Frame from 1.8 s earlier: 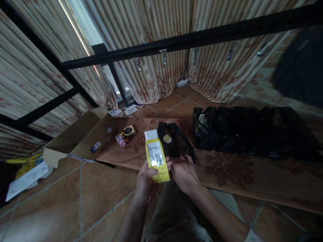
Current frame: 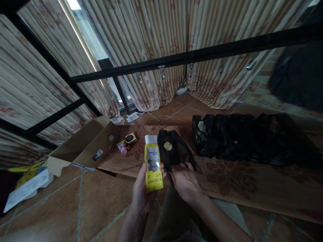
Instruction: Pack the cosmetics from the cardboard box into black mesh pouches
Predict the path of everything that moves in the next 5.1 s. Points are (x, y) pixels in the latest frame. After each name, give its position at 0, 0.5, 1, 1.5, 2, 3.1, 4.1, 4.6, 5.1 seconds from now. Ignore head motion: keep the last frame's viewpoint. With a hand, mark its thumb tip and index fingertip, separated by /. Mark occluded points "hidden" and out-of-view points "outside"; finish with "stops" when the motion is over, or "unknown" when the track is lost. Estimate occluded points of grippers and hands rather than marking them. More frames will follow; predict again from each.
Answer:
yellow cosmetic packet: (153, 163) (153, 163) (152, 163) (152, 164) (156, 165) (156, 168) (165, 148) (169, 147) (174, 146)
left hand: (147, 164)/(157, 161) (148, 164)/(156, 161) (153, 166)/(154, 159) (153, 163)/(156, 162) (162, 168)/(163, 163) (157, 164)/(162, 163) (170, 150)/(170, 149) unknown
right hand: (171, 171)/(171, 174) (171, 171)/(171, 174) (171, 171)/(170, 173) (173, 171)/(171, 174) (173, 171)/(170, 174) (173, 171)/(168, 174) (170, 173)/(167, 170) (172, 175)/(167, 172) (193, 168)/(189, 162)

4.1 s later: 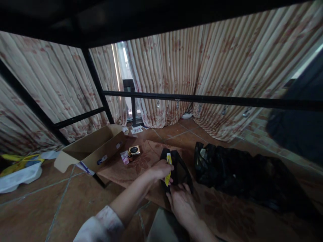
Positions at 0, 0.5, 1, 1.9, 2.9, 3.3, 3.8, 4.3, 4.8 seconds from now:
yellow cosmetic packet: (169, 168) (172, 168) (176, 169) (177, 175) stops
small dark bottle with gold cap: (132, 157) (132, 157) (132, 157) (132, 157) (149, 166) (153, 167) stops
right hand: (170, 194)/(168, 191) (173, 196)/(169, 192) (195, 193)/(191, 186) (193, 200)/(191, 197) stops

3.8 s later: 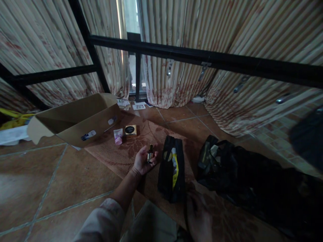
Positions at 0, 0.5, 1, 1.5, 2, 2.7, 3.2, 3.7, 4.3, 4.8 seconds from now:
small dark bottle with gold cap: (150, 154) (152, 154) (151, 154) (152, 153) (151, 155) (150, 153) (150, 153) (152, 154) (158, 147) (178, 157)
left hand: (148, 147)/(158, 145) (152, 155)/(157, 147) (153, 152)/(157, 147) (149, 151)/(156, 146) (151, 154)/(156, 150) (150, 148)/(154, 149) (150, 154)/(155, 146) (153, 154)/(154, 150) (163, 152)/(164, 150) (181, 161)/(181, 153)

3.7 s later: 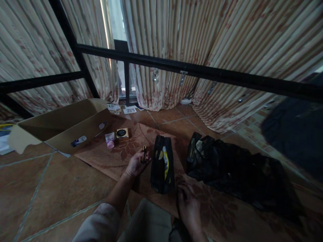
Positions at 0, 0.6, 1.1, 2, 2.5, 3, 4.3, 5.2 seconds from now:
small dark bottle with gold cap: (144, 155) (148, 146) (165, 152) (165, 153) (165, 153) (167, 161) hidden hidden
left hand: (145, 154)/(146, 150) (153, 150)/(154, 148) (168, 155)/(168, 148) (159, 152)/(158, 143) (159, 152)/(157, 144) (164, 160)/(171, 162) unknown

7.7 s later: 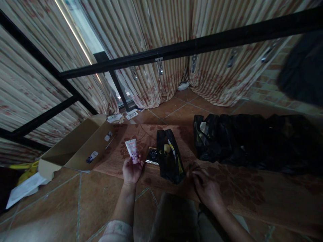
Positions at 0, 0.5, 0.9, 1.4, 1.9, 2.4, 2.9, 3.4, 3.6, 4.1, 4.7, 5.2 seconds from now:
small pink tube: (133, 151) (133, 151) (133, 152) (133, 154) (131, 157) (133, 153) (135, 153) (137, 153) stops
left hand: (132, 157)/(136, 154) (130, 155)/(136, 153) (130, 156)/(136, 154) (132, 158)/(135, 157) (136, 159)/(136, 156) (138, 154)/(139, 155) (140, 154)/(140, 154) (139, 154)/(142, 155) (142, 155)/(143, 155) (132, 155)/(141, 155) (133, 158)/(138, 153) (136, 159)/(140, 157)

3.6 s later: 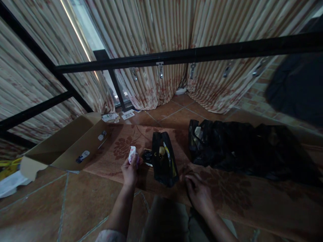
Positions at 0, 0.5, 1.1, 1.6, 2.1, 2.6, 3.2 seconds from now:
left hand: (137, 156)/(137, 157) (127, 156)/(135, 156) (127, 159)/(132, 154) (130, 160)/(134, 158) (131, 160)/(134, 160) (131, 159)/(133, 158) (135, 160)/(133, 156)

